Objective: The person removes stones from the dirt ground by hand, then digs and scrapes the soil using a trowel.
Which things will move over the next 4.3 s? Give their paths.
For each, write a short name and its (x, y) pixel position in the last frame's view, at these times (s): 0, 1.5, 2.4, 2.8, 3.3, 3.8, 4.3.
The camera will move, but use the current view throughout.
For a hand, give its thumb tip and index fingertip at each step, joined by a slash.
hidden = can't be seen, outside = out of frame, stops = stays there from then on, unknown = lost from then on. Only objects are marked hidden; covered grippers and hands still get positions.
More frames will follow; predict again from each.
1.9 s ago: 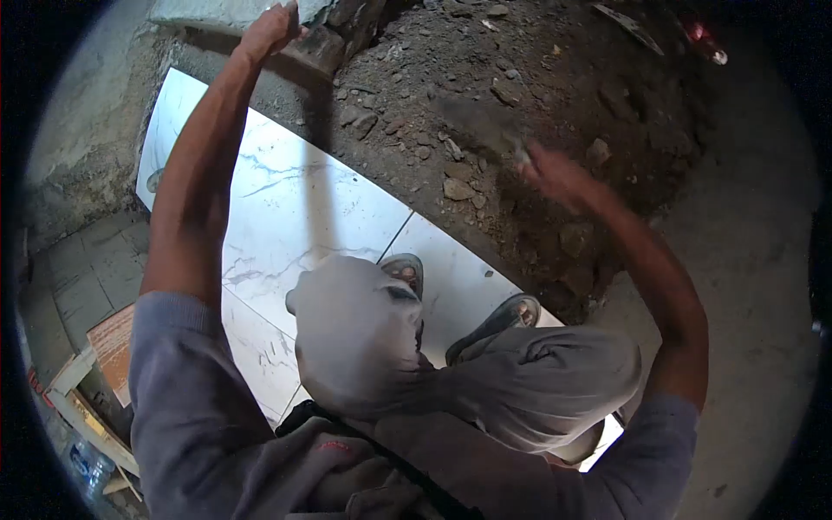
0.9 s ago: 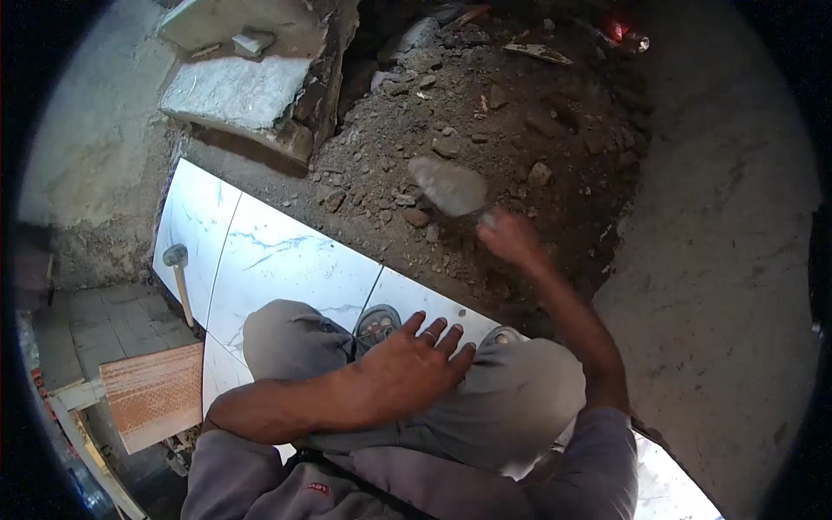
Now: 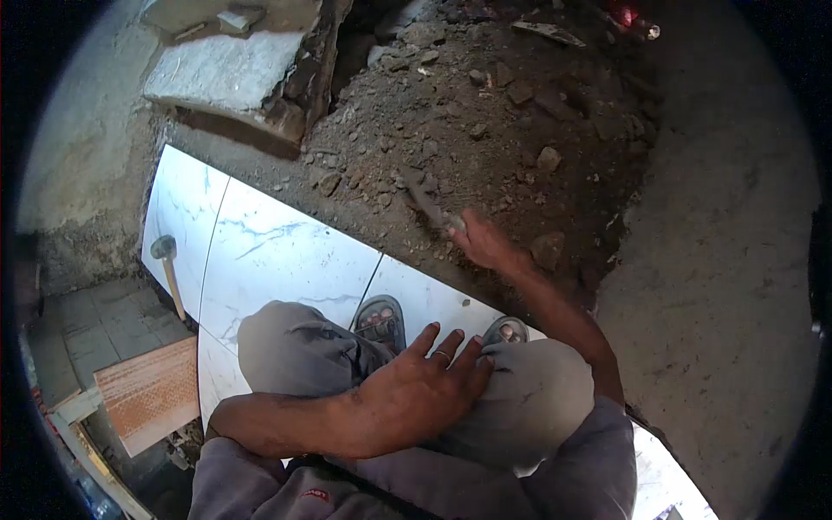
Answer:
steel trowel with wooden handle: (432, 208) (460, 170) (463, 170) (502, 139) (479, 178) (507, 85) (458, 216)
left hand: (453, 399)/(487, 360) (441, 420)/(470, 383) (433, 425)/(464, 388) (436, 426)/(469, 388) (437, 426)/(471, 386) (434, 423)/(468, 385) (439, 427)/(475, 391)
right hand: (458, 230)/(469, 224) (493, 187)/(505, 183) (489, 197)/(506, 188) (512, 175)/(524, 166) (513, 197)/(516, 180) (524, 122)/(539, 119) (480, 257)/(488, 248)

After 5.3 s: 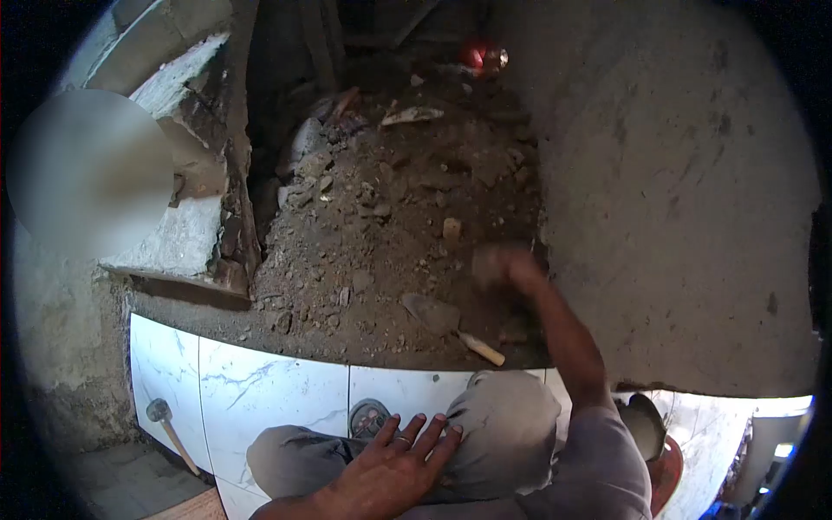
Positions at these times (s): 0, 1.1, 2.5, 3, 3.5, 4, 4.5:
steel trowel with wooden handle: (446, 322) (446, 322) (446, 322) (449, 283) (466, 176) (498, 164) (485, 256)
brown stone lump: (515, 333) (515, 333) (518, 158) hidden hidden hidden hidden
left hand: (436, 476)/(457, 429) (434, 468)/(457, 424) (448, 449)/(465, 405) (447, 445)/(467, 401) (442, 433)/(461, 390) (444, 434)/(466, 394) (433, 451)/(458, 412)
right hand: (496, 255)/(495, 256) (524, 298)/(532, 294) (514, 170)/(513, 172) (480, 315)/(481, 299) (495, 200)/(491, 192) (521, 194)/(525, 180) (523, 282)/(512, 260)

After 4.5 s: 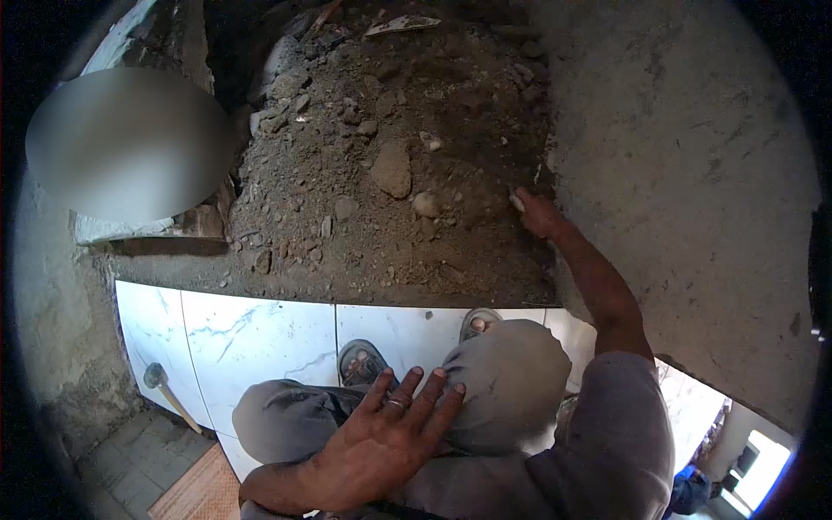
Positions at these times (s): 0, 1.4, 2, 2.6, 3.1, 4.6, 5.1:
steel trowel with wooden handle: (487, 182) (505, 179) (505, 179) (505, 179) (505, 179) (468, 102) (481, 167)
small tan stone: (425, 204) (408, 238) (480, 47) hidden hidden hidden hidden
large flat brown stone: (391, 169) (391, 169) (391, 169) (388, 173) (461, 24) hidden hidden
left hand: (426, 436)/(456, 391) (426, 434)/(452, 386) (429, 435)/(440, 387) (410, 429)/(427, 382) (428, 438)/(445, 389) (427, 426)/(449, 377) (427, 429)/(450, 381)
right hand: (528, 213)/(517, 187) (429, 225)/(412, 211) (498, 61)/(485, 68) (393, 164)/(393, 134) (496, 51)/(494, 47) (502, 143)/(497, 124) (538, 187)/(527, 168)

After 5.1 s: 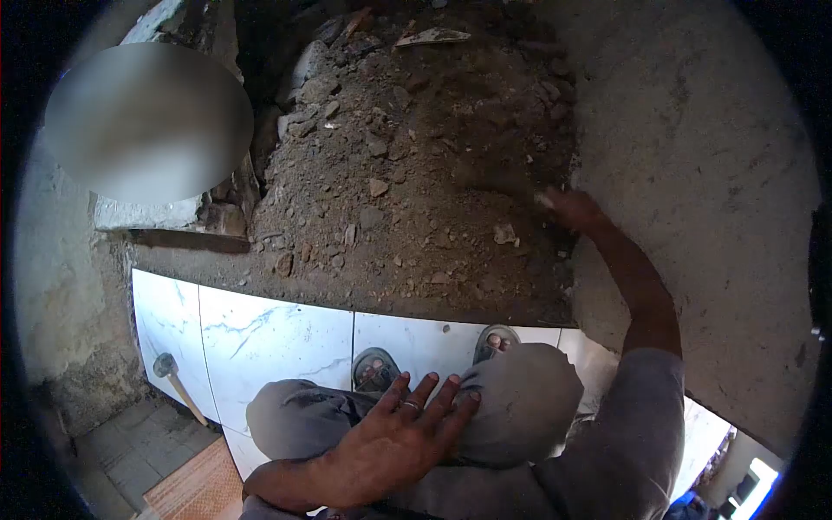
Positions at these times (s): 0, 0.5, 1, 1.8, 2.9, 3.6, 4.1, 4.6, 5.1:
steel trowel with wooden handle: (507, 186) (511, 182) (441, 241) (530, 269) (566, 311) (518, 299) (535, 300) (557, 292) (504, 259)
left hand: (441, 441)/(467, 396) (440, 438)/(465, 391) (446, 435)/(471, 392) (451, 445)/(466, 395) (450, 444)/(475, 405) (454, 446)/(475, 412) (450, 447)/(472, 412) (447, 454)/(469, 418) (445, 459)/(465, 421)
right hand: (561, 207)/(551, 187) (550, 211)/(545, 192) (459, 285)/(461, 267) (522, 295)/(522, 302) (557, 355)/(555, 352) (530, 344)/(527, 335) (521, 337)/(521, 333) (556, 335)/(569, 320) (521, 294)/(531, 281)

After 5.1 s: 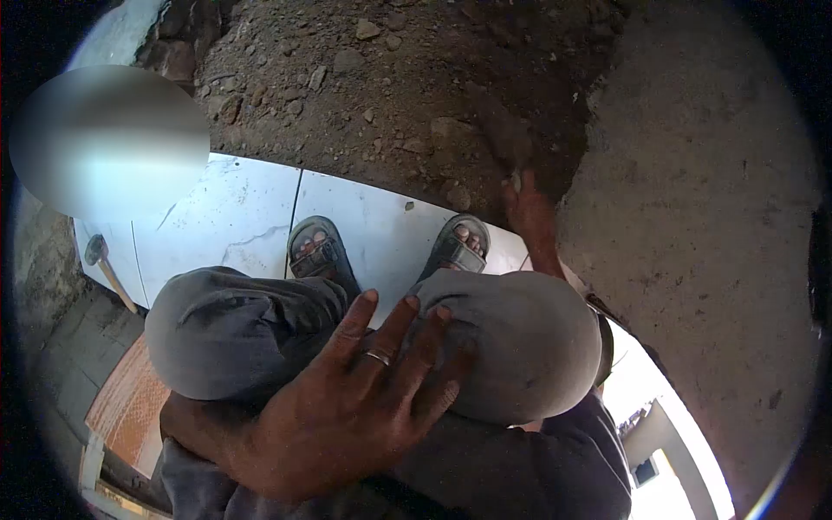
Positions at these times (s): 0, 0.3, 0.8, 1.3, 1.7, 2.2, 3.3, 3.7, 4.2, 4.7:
steel trowel with wooden handle: (507, 143) (460, 150) (423, 132) (406, 142) (478, 95) (425, 176) (492, 162) (512, 109) (557, 80) (557, 80)
angular tan stone: (451, 131) (405, 175) (452, 101) (452, 101) (452, 101) (452, 101) (452, 101) (452, 101) (452, 101) (443, 99)
left hand: (410, 405)/(446, 352) (408, 411)/(441, 354) (411, 416)/(446, 354) (407, 416)/(444, 357) (413, 418)/(439, 369) (418, 413)/(443, 365) (412, 411)/(453, 359) (414, 417)/(463, 364) (421, 413)/(463, 352) (421, 407)/(469, 349)
right hand: (508, 191)/(523, 180) (485, 186)/(491, 170) (466, 174)/(472, 157) (461, 172)/(467, 158) (498, 138)/(506, 130) (476, 202)/(482, 185) (523, 200)/(533, 185) (523, 162)/(534, 153) (518, 123)/(515, 108) (431, 115)/(416, 97)

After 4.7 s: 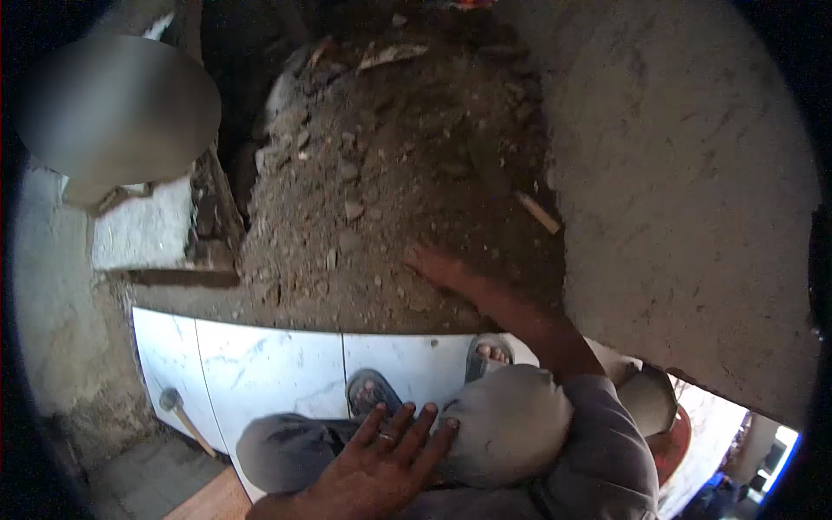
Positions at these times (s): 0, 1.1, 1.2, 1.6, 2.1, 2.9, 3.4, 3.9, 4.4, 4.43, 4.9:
steel trowel with wooden handle: (508, 186) (508, 186) (508, 186) (508, 186) (508, 186) (508, 186) (454, 191) (476, 177) (387, 181) (380, 185) (357, 267)
left hand: (424, 470)/(449, 427) (414, 469)/(444, 424) (416, 469)/(445, 424) (412, 468)/(442, 424) (414, 475)/(439, 433) (407, 474)/(425, 434) (412, 467)/(431, 426) (402, 466)/(427, 420) (396, 466)/(419, 425) (395, 463)/(417, 422) (403, 471)/(418, 428)
right hand: (423, 265)/(407, 255) (483, 313)/(483, 299) (495, 293)/(498, 273) (480, 307)/(484, 286) (479, 279)/(479, 271) (521, 182)/(522, 159) (492, 237)/(491, 211) (500, 206)/(503, 188) (396, 209)/(406, 204) (389, 211)/(399, 205) (409, 269)/(408, 252)

